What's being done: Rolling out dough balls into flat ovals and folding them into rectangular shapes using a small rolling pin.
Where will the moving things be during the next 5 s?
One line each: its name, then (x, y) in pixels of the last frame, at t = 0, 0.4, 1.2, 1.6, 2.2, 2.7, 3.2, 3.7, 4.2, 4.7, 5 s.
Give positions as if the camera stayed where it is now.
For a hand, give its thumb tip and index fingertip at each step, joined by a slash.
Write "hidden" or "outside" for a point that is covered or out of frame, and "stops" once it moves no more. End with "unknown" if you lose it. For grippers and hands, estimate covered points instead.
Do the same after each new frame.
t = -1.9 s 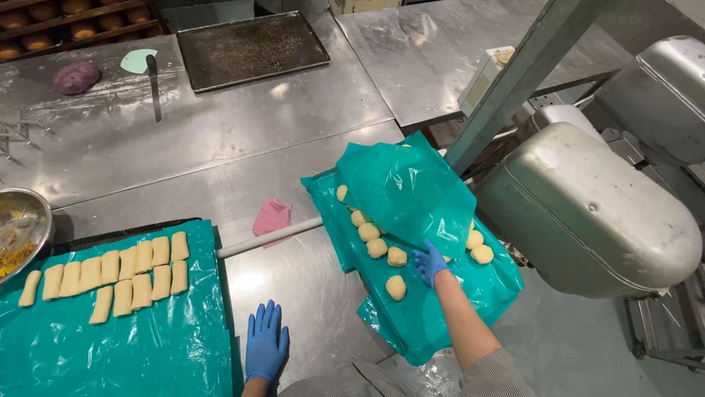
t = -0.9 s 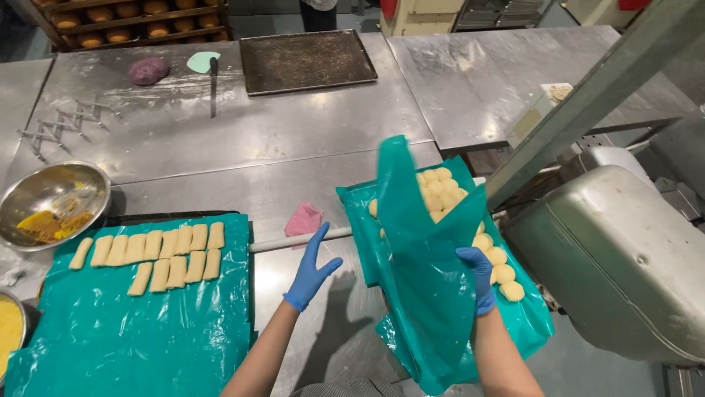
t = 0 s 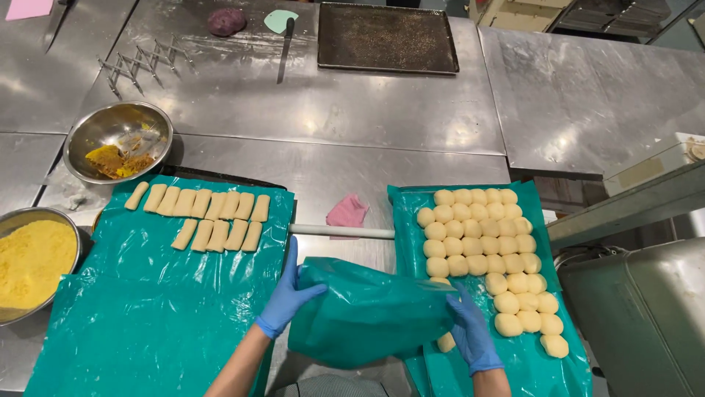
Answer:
small green plastic sheet: (369, 312) (317, 228) (356, 167) (354, 187) (354, 187) (354, 187) (354, 187) (354, 187) (354, 187) (344, 182) (343, 177)
white rolling pin: (343, 232) (345, 225) (349, 211) (330, 247) (365, 290) (365, 290) (365, 290) (365, 290) (349, 288) (365, 248) (362, 239)
pink cloth: (347, 213) (347, 213) (347, 213) (358, 225) (348, 254) (373, 243) stops
pale dough ball: (508, 324) (508, 324) (508, 324) (508, 324) (508, 324) (508, 324) (495, 305) (457, 331) (331, 325) (326, 314) (326, 314)
left hand: (323, 290)/(293, 239) (291, 180)/(290, 173) (325, 203)/(323, 190) (354, 225)/(346, 229) (355, 266)/(352, 271) (336, 297)/(330, 280) (407, 306)/(410, 298) (397, 314)/(396, 293) (327, 322)/(328, 311) (331, 229)/(328, 208) (330, 223)/(327, 208)
right hand: (449, 301)/(444, 283) (430, 196)/(427, 185) (363, 221)/(359, 208) (350, 274)/(352, 262) (357, 250)/(355, 254) (432, 306)/(444, 297) (497, 299)/(490, 312) (446, 336)/(461, 330) (357, 304)/(363, 287) (372, 276)/(379, 267) (368, 257)/(374, 250)

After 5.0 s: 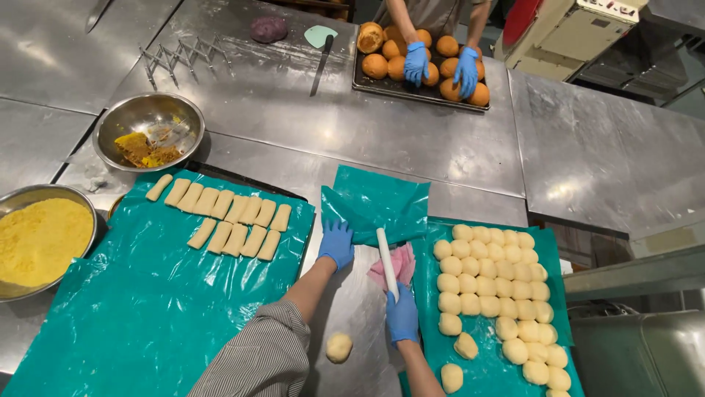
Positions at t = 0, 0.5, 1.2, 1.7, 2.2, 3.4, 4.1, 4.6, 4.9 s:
white rolling pin: (389, 272) (391, 324) (360, 337) (352, 348) (347, 317) (346, 342) (353, 287) stops
pale dough ball: (338, 347) (338, 353) (337, 362) (334, 346) (334, 346) (334, 346) (334, 351) (335, 367) (336, 363)
left hand: (353, 247)/(351, 231) (363, 364)/(363, 337) (341, 356)/(345, 330) (324, 337)/(318, 307) (325, 281)/(319, 256) (321, 355)/(321, 327) (339, 321)/(342, 298) (337, 342)/(342, 316) (336, 349)/(339, 323)
right hand: (391, 291)/(396, 283) (390, 350)/(400, 335) (371, 362)/(374, 343) (357, 344)/(364, 318) (350, 327)/(347, 312) (355, 357)/(362, 333) (343, 319)/(348, 297) (344, 342)/(347, 319) (344, 347)/(344, 326)

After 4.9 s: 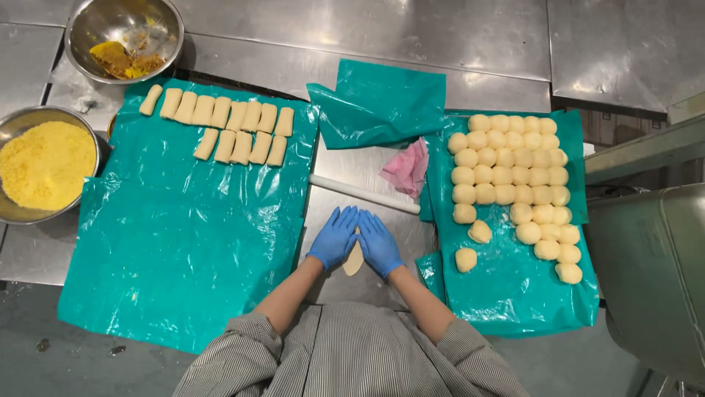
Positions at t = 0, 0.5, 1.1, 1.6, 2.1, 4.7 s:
pale dough ball: (355, 253) (353, 247) (353, 242) (349, 241) (353, 247) (206, 161)
left hand: (354, 243)/(355, 221) (354, 268)/(345, 223) (347, 254)/(336, 213) (352, 248)/(346, 216) (351, 254)/(347, 244) (202, 162)/(200, 156)
right hand: (361, 240)/(359, 222) (354, 262)/(370, 227) (355, 253)/(371, 222) (355, 245)/(361, 219) (351, 250)/(355, 241) unknown

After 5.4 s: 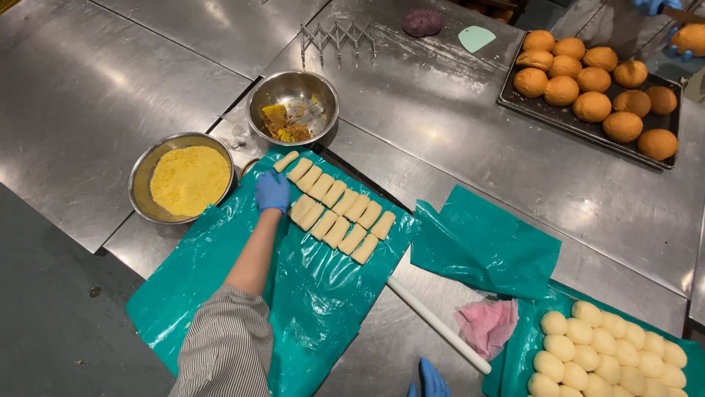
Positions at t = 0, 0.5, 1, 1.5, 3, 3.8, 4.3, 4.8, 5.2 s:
pale dough ball: (543, 386) (543, 386) (543, 386) (543, 386) (582, 380) (459, 359) (417, 350) hidden hidden
folded rectangular dough piece: (285, 161) (293, 152) (294, 159) (315, 147) (296, 161) stops
left hand: (282, 173)/(274, 172) (296, 155)/(282, 151) (294, 159)/(290, 155) (313, 151)/(305, 144) outside/(432, 378) (458, 363)/(461, 337) (413, 354)/(412, 333) (432, 391)/(441, 368) (424, 396)/(435, 378)
right hand: outside/(671, 308) (618, 281)/(561, 282) (620, 280)/(562, 275) (424, 385)/(428, 358) (586, 384)/outside outside (427, 379)/(441, 360) (447, 362)/(469, 340) (452, 360)/(457, 345)

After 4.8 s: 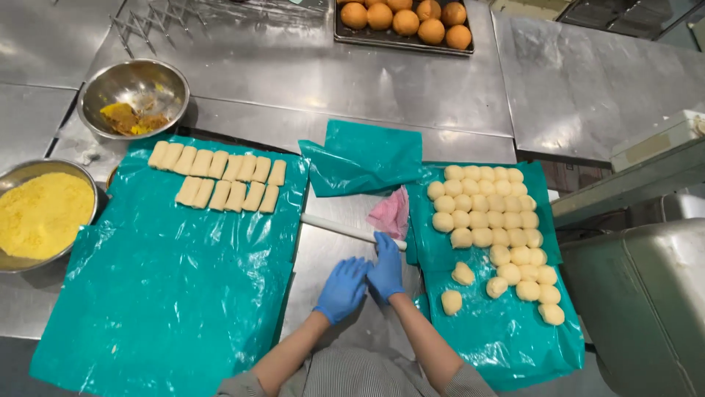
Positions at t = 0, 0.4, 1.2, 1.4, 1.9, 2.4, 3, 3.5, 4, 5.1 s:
white rolling pin: (354, 232) (351, 239) (342, 266) (340, 247) (342, 269) (344, 296) (377, 275) (392, 268) stops
pale dough ball: hidden hidden (344, 268) (344, 268) (344, 268) (344, 268) (345, 287) (351, 284) (347, 284) (346, 281)
left hand: (365, 286)/(365, 265) (362, 294)/(365, 276) (328, 258)/(322, 236) (326, 222)/(316, 197) (328, 241)/(317, 215) (322, 282)/(311, 256) (341, 283)/(339, 260) (352, 288)/(351, 265) (339, 292)/(341, 267) (344, 297)/(334, 256)
right hand: (369, 260)/(378, 234) (376, 259)/(375, 246) (360, 263)/(367, 238) (356, 235)/(360, 212) (361, 255)/(362, 245) (354, 298)/(366, 271) (378, 307)/(384, 297) (358, 274)/(362, 252) (360, 284)/(362, 262) (348, 286)/(371, 255)

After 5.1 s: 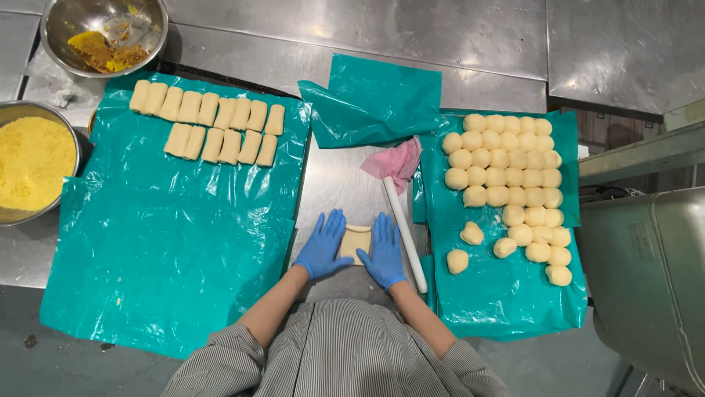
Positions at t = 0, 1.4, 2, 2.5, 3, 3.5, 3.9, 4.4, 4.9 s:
pale dough ball: (355, 244) (354, 246) (339, 251) (314, 213) (167, 138) (170, 125) (166, 141) stops
pale dough ball: (456, 179) (456, 179) (456, 179) (456, 179) (456, 179) (456, 179) (456, 179) (448, 193) (373, 250)
left hand: (353, 259)/(343, 218) (353, 252)/(350, 238) (336, 239)/(347, 238) (310, 215)/(309, 206) (165, 137)/(157, 132) (171, 124)/(159, 121) (297, 175)/(289, 155) (341, 242)/(338, 224) (369, 248)/(374, 227)
right hand: (357, 248)/(381, 217) (355, 251)/(357, 236) (348, 260)/(336, 250) (321, 215)/(322, 206) (337, 204)/(332, 196) (354, 220)/(353, 212) (465, 191)/(456, 192) (448, 189)/(452, 191) (402, 252)/(418, 236)

